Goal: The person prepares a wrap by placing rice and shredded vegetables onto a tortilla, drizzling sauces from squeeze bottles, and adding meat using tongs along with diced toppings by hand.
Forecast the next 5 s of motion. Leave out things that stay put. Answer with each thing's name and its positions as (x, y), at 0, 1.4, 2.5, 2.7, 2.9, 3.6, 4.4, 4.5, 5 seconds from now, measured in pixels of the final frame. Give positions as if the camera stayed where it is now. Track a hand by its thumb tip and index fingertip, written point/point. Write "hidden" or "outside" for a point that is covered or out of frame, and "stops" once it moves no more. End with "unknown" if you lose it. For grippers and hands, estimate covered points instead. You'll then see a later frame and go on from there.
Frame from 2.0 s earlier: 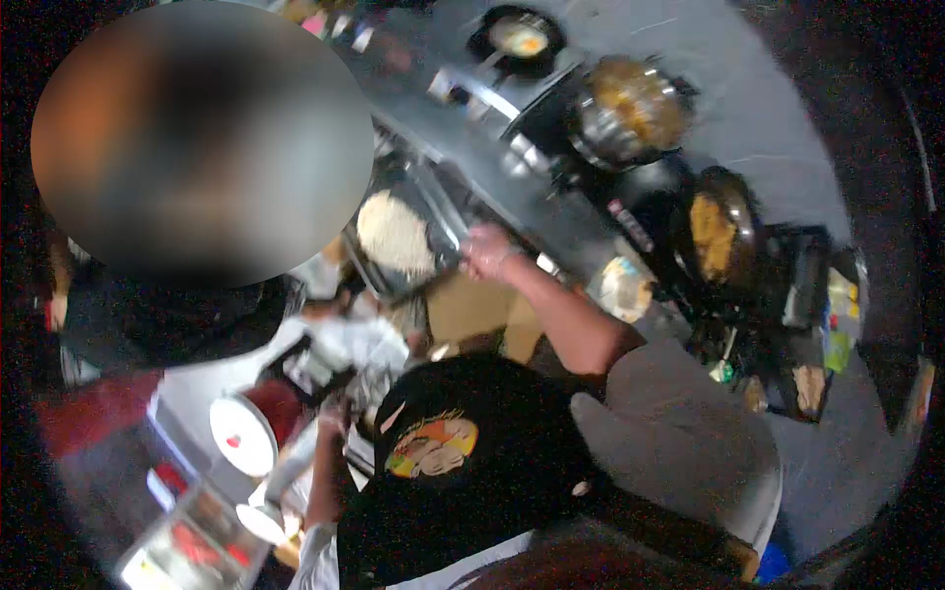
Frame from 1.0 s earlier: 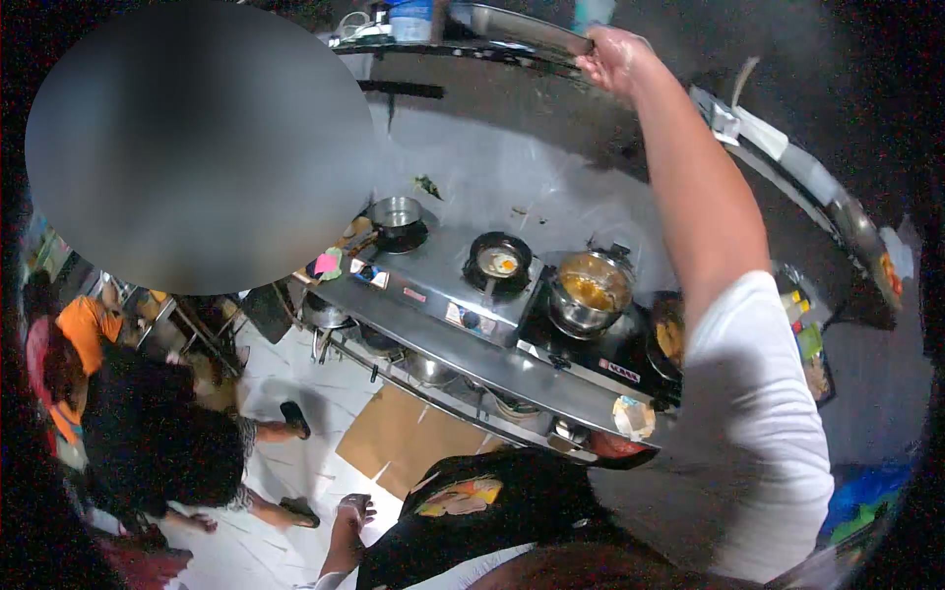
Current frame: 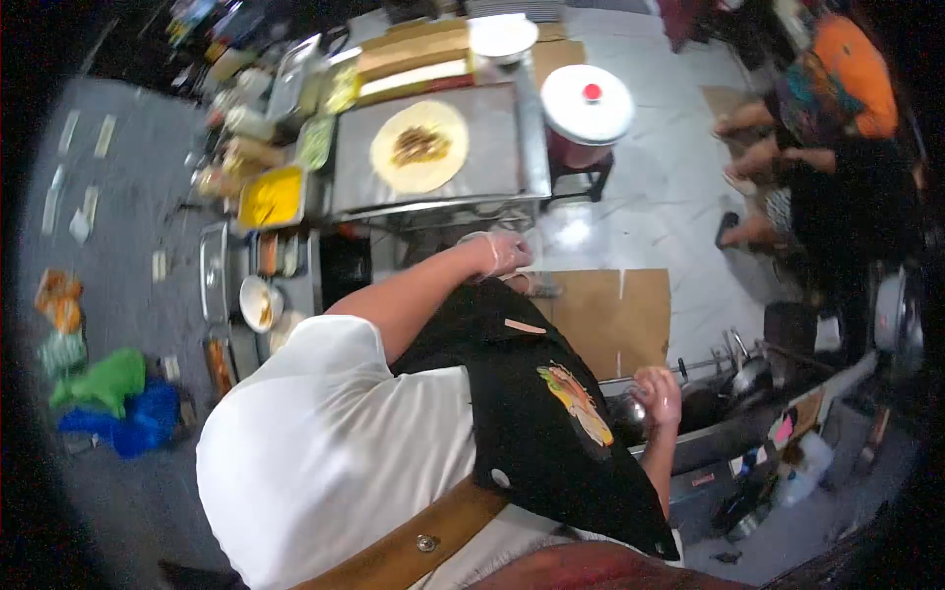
handful of diced browned meat: (266, 310) (266, 310) (266, 310) (266, 310) (260, 307) (263, 304) (261, 307) (262, 307) (248, 299)
left hand: (531, 262)/(525, 260) (319, 238)/(324, 242) (262, 328)/(256, 324) (265, 327)/(258, 317) (261, 327)/(259, 319) (265, 324)/(262, 319) (256, 320)/(254, 321) (259, 322)/(255, 320) (240, 328)/(237, 325)
right hand: (657, 369)/(653, 368) (228, 206)/(206, 175) (264, 291)/(258, 284) (259, 318)/(244, 313) (273, 308)/(260, 309) (268, 317)/(269, 307) (261, 321)/(268, 309) (260, 323)/(267, 308) (227, 298)/(232, 307)

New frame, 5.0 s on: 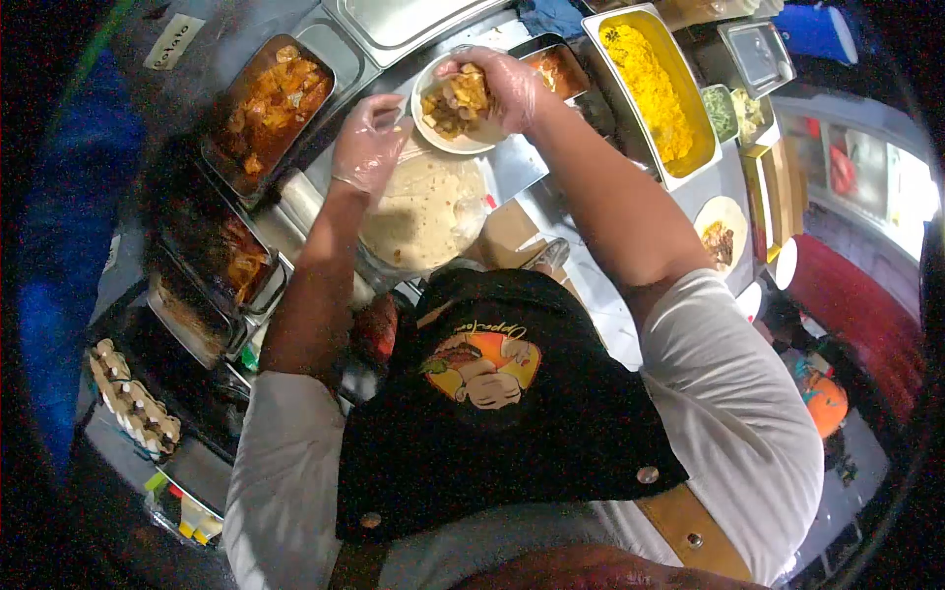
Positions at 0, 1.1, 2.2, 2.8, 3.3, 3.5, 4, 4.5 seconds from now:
handful of diced browned meat: (465, 91) (740, 254) (737, 245) stops
left hand: (413, 122)/(401, 100) (727, 215)/(715, 216) (733, 262)/(742, 243) (726, 250)/(738, 241) stops
right hand: (455, 58)/(443, 77) (756, 249)/(748, 245) (750, 258)/(751, 245) (739, 264)/(747, 249) (732, 260)/(741, 249) (742, 272)/(749, 262) (724, 280)/(726, 276) (733, 267)/(743, 256)

